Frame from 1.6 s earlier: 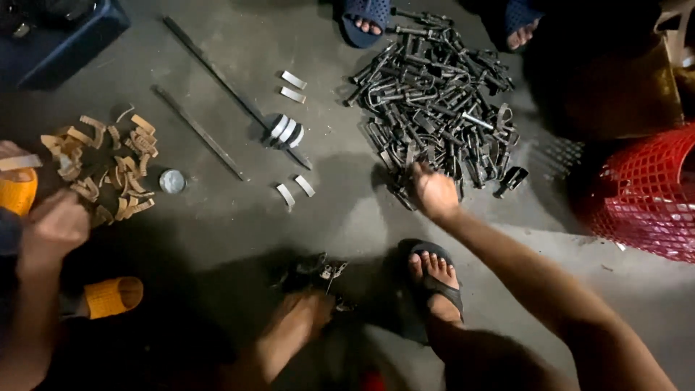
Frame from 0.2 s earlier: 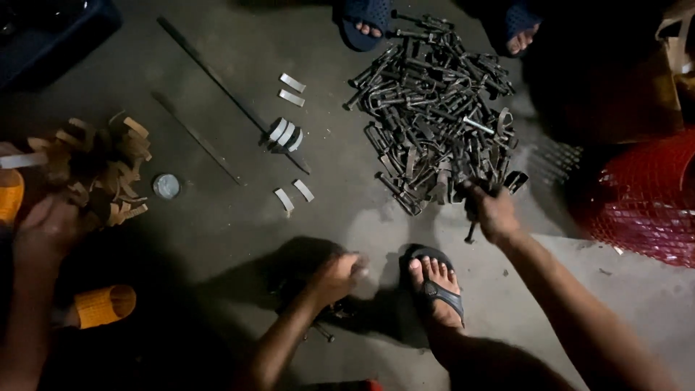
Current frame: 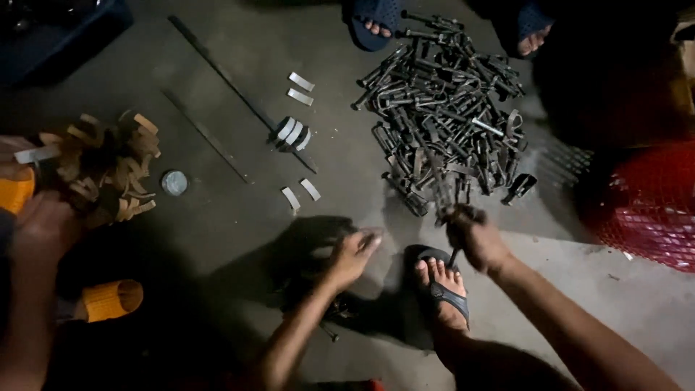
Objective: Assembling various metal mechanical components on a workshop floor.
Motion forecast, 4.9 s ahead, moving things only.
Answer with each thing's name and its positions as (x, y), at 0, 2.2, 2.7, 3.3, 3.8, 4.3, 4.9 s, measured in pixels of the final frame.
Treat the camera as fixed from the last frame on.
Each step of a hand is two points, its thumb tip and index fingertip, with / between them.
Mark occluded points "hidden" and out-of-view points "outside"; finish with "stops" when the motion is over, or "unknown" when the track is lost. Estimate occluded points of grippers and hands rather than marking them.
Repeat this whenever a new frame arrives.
dark U-shaped clamp with bolt: (438, 185) (323, 224) (330, 222) (329, 227) stops
long steel bolt wrench: (456, 248) hidden (390, 249) (374, 254) (381, 248) (388, 243) (388, 255)
curved silver brake shoe: (303, 139) (349, 159) (358, 220) (349, 223) (341, 227) (343, 222) hidden
curved silver brake shoe with tan lining: (311, 189) (311, 189) (311, 189) (311, 189) (309, 186) (346, 205) (348, 224)
left hand: (382, 240)/(383, 237) (311, 228)/(309, 230) (318, 223)/(318, 216) (324, 229)/(325, 225) stops
right hand: (450, 211)/(446, 226) (343, 165)/(348, 146) (380, 210)/(377, 221) (371, 220)/(367, 231) (331, 204)/(326, 185) (359, 208)/(362, 214) (358, 223)/(364, 230)

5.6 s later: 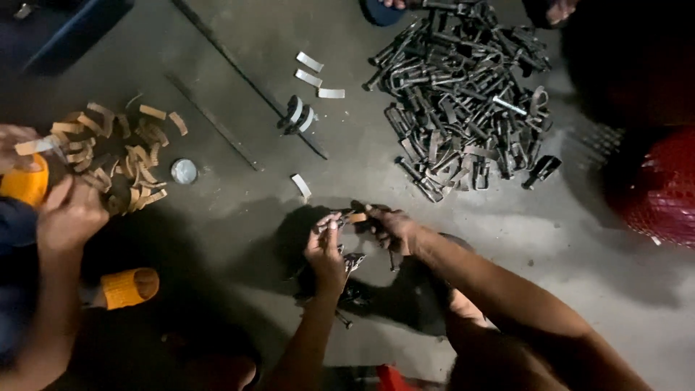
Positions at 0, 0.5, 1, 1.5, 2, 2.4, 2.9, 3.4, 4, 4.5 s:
dark U-shaped clamp with bolt: (339, 222) (343, 215) (343, 214) (344, 213) (345, 216) (348, 216) (349, 214) (345, 216) (366, 214) (429, 368)
long steel bolt wrench: (391, 252) hidden hidden hidden hidden hidden hidden hidden hidden (464, 333)
curved silver brake shoe with tan lining: (356, 217) (363, 214) (360, 213) hidden hidden hidden hidden hidden (368, 209) outside
dark curved metal strip: hidden hidden (410, 177) (366, 213) (359, 213) (359, 213) hidden hidden hidden hidden
left hand: (334, 222)/(336, 218) (334, 222)/(333, 218) (335, 217)/(335, 213) (335, 216)/(336, 211) (341, 219)/(342, 212) (345, 220)/(341, 215) (347, 228)/(346, 199) (353, 214)/(320, 198) (370, 221)/(357, 192) (401, 358)/(398, 299)
right hand: (366, 208)/(374, 220) (450, 163)/(452, 168) (416, 188)/(417, 169) (378, 212)/(369, 204) (374, 216)/(366, 204) (361, 218)/(362, 208) (353, 223)/(347, 206) (360, 229)/(365, 218) (401, 240)/(409, 240) (416, 349)/(427, 320)

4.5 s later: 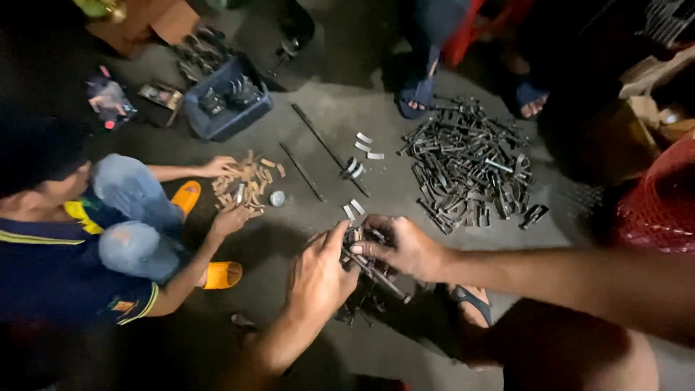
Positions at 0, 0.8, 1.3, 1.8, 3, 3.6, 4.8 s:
dark U-shaped clamp with bolt: (369, 268) (352, 300) (350, 302) (346, 302) (329, 293) (329, 290) (342, 302)
long steel bolt wrench: (386, 239) hidden hidden hidden (373, 301) (373, 302) hidden
curved silver brake shoe with tan lining: (354, 236) (345, 304) (347, 297) (343, 300) (320, 288) (321, 285) (330, 299)
left hand: (353, 265)/(347, 223) (348, 318)/(346, 271) (344, 319)/(339, 271) (340, 321)/(340, 271) (319, 305)/(313, 260) (322, 300)/(314, 259) (333, 309)/(326, 266)
right hand: (354, 245)/(365, 236) (360, 296)/(357, 293) (356, 299)/(352, 295) (352, 298)/(354, 298) (358, 317)/(365, 308) (358, 318)/(366, 306) (355, 291)/(357, 294)

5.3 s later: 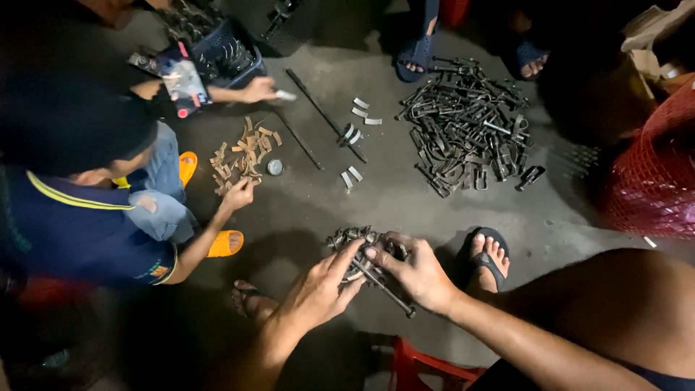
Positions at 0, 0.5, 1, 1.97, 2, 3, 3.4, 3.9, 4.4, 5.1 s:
dark U-shaped clamp with bolt: (367, 274) (367, 276) (348, 257) (348, 250) (348, 250) (349, 254) (344, 261) (339, 267) (353, 280) (357, 280)
long steel bolt wrench: hidden hidden (392, 293) (404, 330) (404, 330) (408, 337) (401, 317) (412, 278) (387, 270) (384, 273)
curved silver brake shoe with tan lining: (355, 272) (355, 274) (336, 250) (338, 246) (338, 246) (336, 251) (333, 256) (329, 263) (348, 271) (351, 281)
left hand: (355, 283)/(360, 237) (356, 285)/(358, 241) (340, 268)/(330, 227) (327, 260)/(313, 242) (326, 259)/(314, 242) (319, 260)/(314, 249) (339, 275)/(323, 223) (336, 278)/(338, 240) (347, 286)/(353, 244) (341, 287)/(356, 252)
right hand: (372, 254)/(377, 260) (374, 253)/(376, 263) (380, 285)/(395, 285) (385, 266)/(405, 297) (385, 265)/(405, 296) (387, 266)/(404, 294) (376, 281)/(391, 307) (384, 297)/(388, 282) (364, 279)/(362, 274) (364, 279)/(363, 281)

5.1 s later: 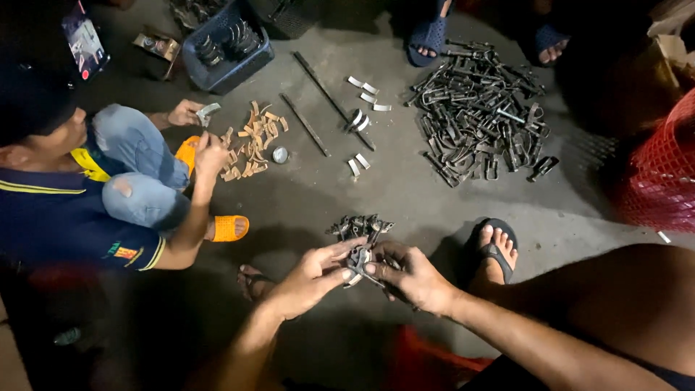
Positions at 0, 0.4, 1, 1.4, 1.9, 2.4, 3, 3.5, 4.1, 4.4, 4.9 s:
dark U-shaped clamp with bolt: (363, 270) (363, 271) (364, 273) (365, 273) (353, 259) (347, 253) (345, 255) (347, 259) (348, 268) (347, 256) (353, 253)
long steel bolt wrench: (391, 264) hidden hidden hidden (396, 271) (395, 272) (399, 277) (401, 279) (400, 278) (406, 272) (416, 243)
curved silver brake shoe with tan lining: (357, 272) (357, 273) (359, 276) (357, 272) (346, 251) (335, 247) (335, 249) (336, 253) (334, 259) (335, 248) hidden
left hand: (346, 277)/(362, 242) (349, 279)/(367, 245) (351, 282)/(369, 245) (360, 294)/(361, 232) (346, 270)/(344, 228) (342, 261)/(337, 223) (342, 265)/(339, 225) (346, 267)/(335, 219) (347, 266)/(341, 223) (346, 263)/(341, 226) (356, 261)/(354, 237)
right hand: (370, 270)/(369, 271) (372, 271)/(371, 275) (374, 272)/(375, 274) (369, 268)/(371, 273) (378, 281)/(385, 277) (381, 274)/(383, 278) (378, 273)/(380, 289) (381, 280)/(379, 288) (379, 281)/(380, 282) (383, 262)/(381, 272) (397, 238)/(403, 244)

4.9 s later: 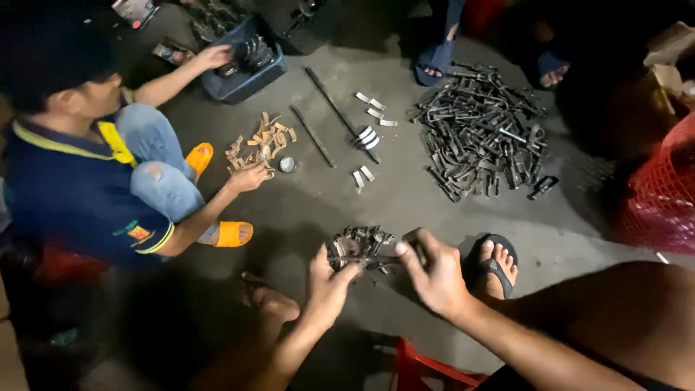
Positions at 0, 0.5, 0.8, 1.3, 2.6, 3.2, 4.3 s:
dark U-shaped clamp with bolt: (356, 261) (370, 275) (369, 272) (362, 265) (381, 295) (401, 344) (355, 261)
long steel bolt wrench: (418, 252) (424, 259) (407, 262) (414, 255) (418, 342) (423, 375) (397, 311)
curved silver brake shoe with tan lining: hidden hidden hidden (347, 260) (380, 289) hidden (347, 258)
left hand: (359, 269)/(357, 245) (369, 284)/(373, 268) (370, 279)/(370, 262) (366, 272)/(359, 249) (368, 287)/(383, 271) (393, 323)/(402, 322) (346, 277)/(345, 212)
right hand: (400, 247)/(405, 253) (387, 258)/(400, 259) (393, 246)/(403, 252) (405, 239)/(407, 248) (398, 288)/(407, 310) (404, 359)/(418, 365) (388, 280)/(377, 302)

